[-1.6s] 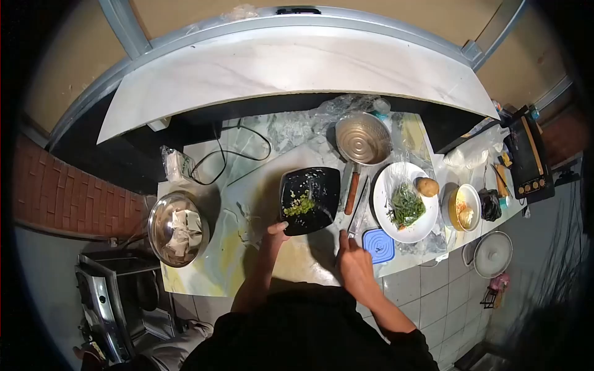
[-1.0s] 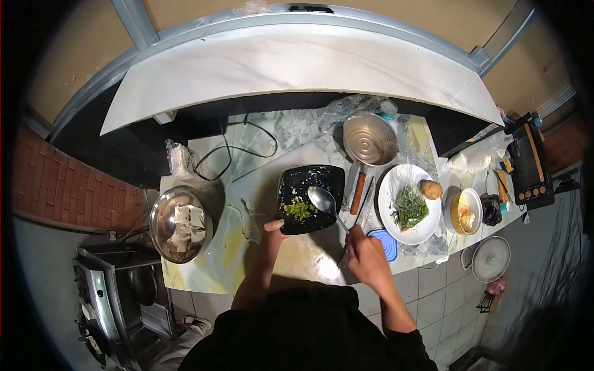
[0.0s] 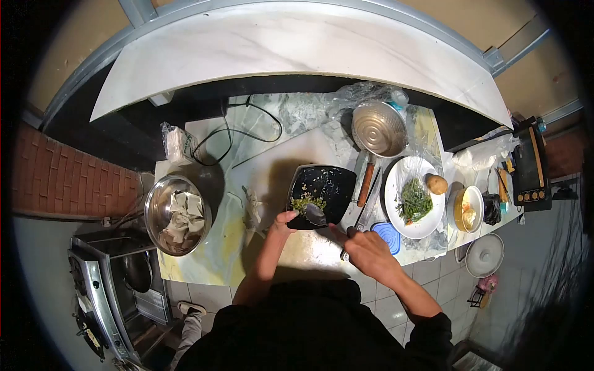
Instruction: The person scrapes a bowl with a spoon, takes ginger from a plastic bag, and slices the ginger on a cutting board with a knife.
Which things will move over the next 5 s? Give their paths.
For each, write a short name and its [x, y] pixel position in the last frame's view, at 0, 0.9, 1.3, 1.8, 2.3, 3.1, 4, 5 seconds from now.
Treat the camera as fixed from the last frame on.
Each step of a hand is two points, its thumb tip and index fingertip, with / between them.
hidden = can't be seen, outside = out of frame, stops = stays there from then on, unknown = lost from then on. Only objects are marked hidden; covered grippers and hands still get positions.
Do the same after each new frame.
black square bowl: [321, 196] [322, 208] [325, 205] [322, 203] [326, 205] [342, 211] [442, 248] [490, 279]
metal spoon: [327, 223] [321, 233] [335, 224] [323, 226] [325, 231] [337, 240] [446, 267] [487, 289]
left hand: [288, 215]/[311, 195] [279, 220]/[305, 210] [294, 220]/[306, 205] [293, 220]/[304, 213] [288, 215]/[307, 213] [300, 223]/[323, 217] [419, 254]/[433, 237] [481, 272]/[489, 270]
right hand: [356, 247]/[336, 224] [352, 259]/[330, 242] [362, 258]/[345, 235] [348, 256]/[332, 232] [351, 257]/[328, 232] [366, 268]/[346, 240] [453, 293]/[451, 270] [485, 310]/[487, 293]

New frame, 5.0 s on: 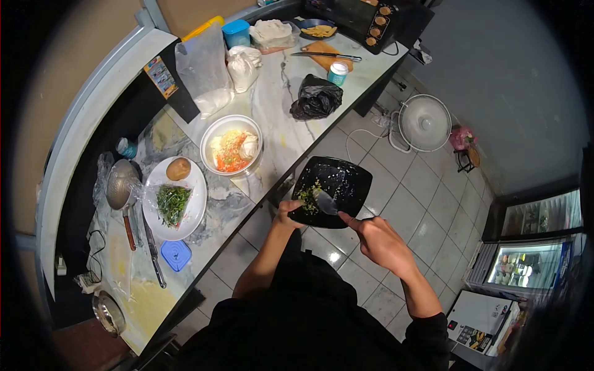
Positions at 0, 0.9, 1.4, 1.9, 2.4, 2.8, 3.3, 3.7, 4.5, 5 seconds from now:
black square bowl: [330, 191] [377, 144] [371, 120] [367, 105] [360, 106] [354, 105] [365, 103] [351, 117] [357, 126] [363, 152]
metal spoon: [336, 211] [396, 150] [384, 127] [382, 112] [379, 103] [381, 94] [379, 110] [382, 106] [382, 123] [386, 166]
left hand: [286, 204]/[316, 182] [343, 148]/[365, 141] [345, 136]/[359, 125] [361, 125]/[358, 109] [363, 126]/[353, 112] [358, 129]/[346, 113] [366, 120]/[351, 111] [351, 144]/[343, 128] [358, 152]/[350, 135] [366, 179]/[348, 156]
right hand: [370, 241]/[347, 214] [416, 167]/[412, 162] [407, 138]/[396, 129] [389, 108]/[393, 108] [383, 100]/[385, 96] [387, 90]/[391, 90] [387, 109]/[391, 111] [390, 105]/[396, 106] [390, 120]/[399, 118] [399, 161]/[394, 161]

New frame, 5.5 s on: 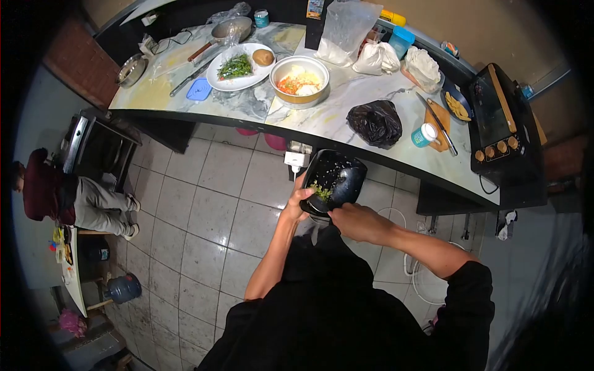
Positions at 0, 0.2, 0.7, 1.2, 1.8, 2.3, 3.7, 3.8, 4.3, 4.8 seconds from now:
black square bowl: [333, 183] [324, 180] [332, 178] [340, 189] [326, 180] [337, 182] [406, 143] [404, 138] [403, 127] [402, 125]
metal spoon: [325, 211] [321, 206] [334, 203] [336, 215] [335, 197] [344, 204] [410, 153] [404, 148] [405, 138] [405, 138]
left hand: [311, 191]/[325, 167] [291, 188]/[315, 177] [290, 192]/[323, 186] [314, 200]/[331, 175] [291, 193]/[314, 198] [307, 194]/[322, 168] [386, 135]/[396, 143] [385, 129]/[391, 136] [391, 120]/[376, 123] [393, 74]/[389, 77]
right hand: [340, 223]/[340, 223] [334, 217]/[339, 219] [341, 210]/[353, 219] [344, 224]/[349, 226] [339, 201]/[355, 218] [347, 215]/[356, 224] [417, 161]/[414, 167] [411, 157]/[408, 160] [428, 145]/[418, 154] [415, 82]/[409, 77]

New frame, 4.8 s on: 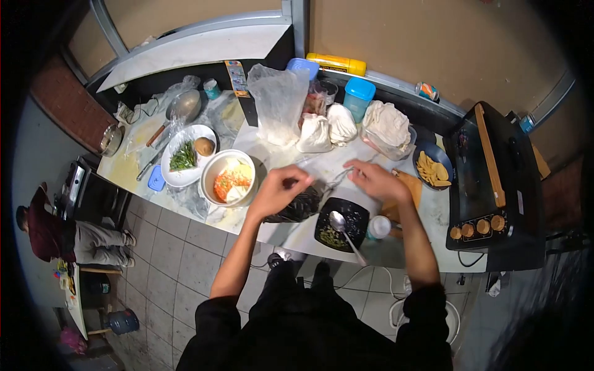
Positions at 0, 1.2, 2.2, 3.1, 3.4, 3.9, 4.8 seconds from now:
small clear plastic bag of spices: [316, 103] [304, 105] [305, 106] [301, 88] [307, 103] [306, 109] [306, 110]
handful of ginger pieces: hidden hidden hidden [291, 108] [286, 125] [282, 131] [284, 133]
left hand: [310, 180]/[309, 182] [293, 111]/[292, 93] [300, 114]/[299, 102] [286, 94]/[299, 98] [283, 106]/[290, 107] [279, 114]/[287, 112] [280, 116]/[288, 117]
right hand: [351, 176]/[346, 168] [309, 105]/[309, 96] [308, 107]/[302, 101] [297, 100]/[297, 94] [314, 91]/[312, 91] [312, 98]/[311, 96] [307, 100]/[304, 94]

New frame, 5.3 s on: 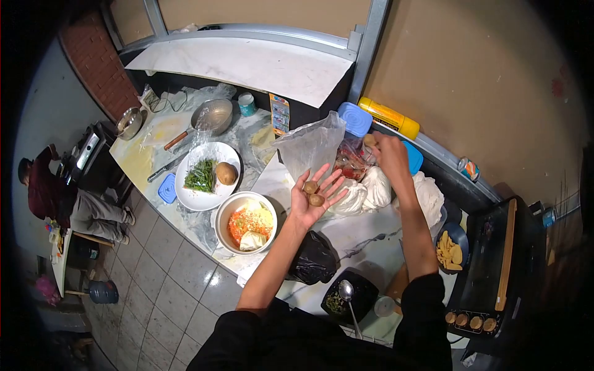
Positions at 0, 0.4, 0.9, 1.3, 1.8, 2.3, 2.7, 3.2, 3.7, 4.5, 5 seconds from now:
long kitchen knife with metal handle: [166, 167] [166, 167] [166, 167] [166, 167] [173, 163] [180, 159] [149, 164] [148, 157] [181, 118] [171, 137] [171, 140]
white plastic cutting board: [162, 131] [162, 131] [162, 131] [162, 131] [162, 131] [162, 131] [162, 131] [162, 131] [166, 129] [170, 142] [173, 144]
handful of ginger pieces: [313, 193] [286, 218] [173, 262] [158, 233] [144, 166] [167, 118] [173, 120] [166, 125] [165, 126] [162, 133] [161, 133]
left hand: [309, 170]/[329, 164] [272, 201]/[290, 185] [174, 250]/[184, 243] [169, 224]/[175, 223] [145, 161]/[148, 156] [166, 124]/[168, 116] [172, 127]/[176, 120] [168, 129]/[171, 120] [165, 134]/[169, 124] stops
right hand: [371, 146]/[372, 143] [287, 220]/[294, 205] [166, 257]/[173, 251] [149, 232]/[154, 227] [146, 160]/[151, 161] [169, 167]/[169, 177] [143, 168]/[143, 177] [136, 169]/[138, 173] [174, 127]/[174, 132] [162, 151]/[165, 150] [161, 152]/[164, 151]

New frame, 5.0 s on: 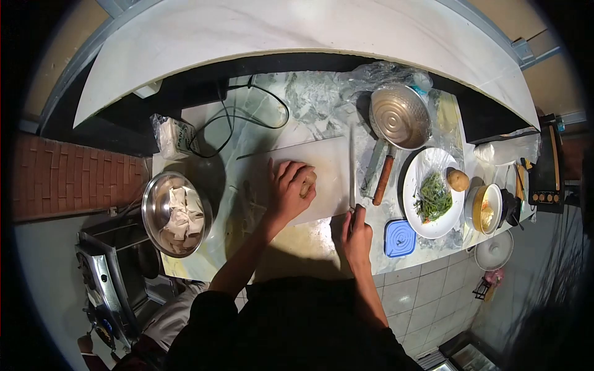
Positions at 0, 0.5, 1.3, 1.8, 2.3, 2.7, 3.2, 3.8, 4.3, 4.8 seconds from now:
long kitchen knife with metal handle: [353, 185] [348, 185] [334, 183] [332, 180] [329, 180] [330, 182] [328, 182] [328, 183] [333, 185] [334, 183]
handful of ginger pieces: [306, 185] [321, 178] stops
left hand: [311, 185]/[312, 170] [321, 184]/[324, 172] stops
right hand: [347, 213]/[352, 208] [346, 217]/[352, 210] [336, 212]/[342, 214] [331, 212]/[337, 212] [329, 211]/[335, 215] [326, 213]/[333, 216] [324, 213]/[331, 217] [326, 214]/[332, 218] [333, 217]/[339, 220] [331, 214]/[336, 217]

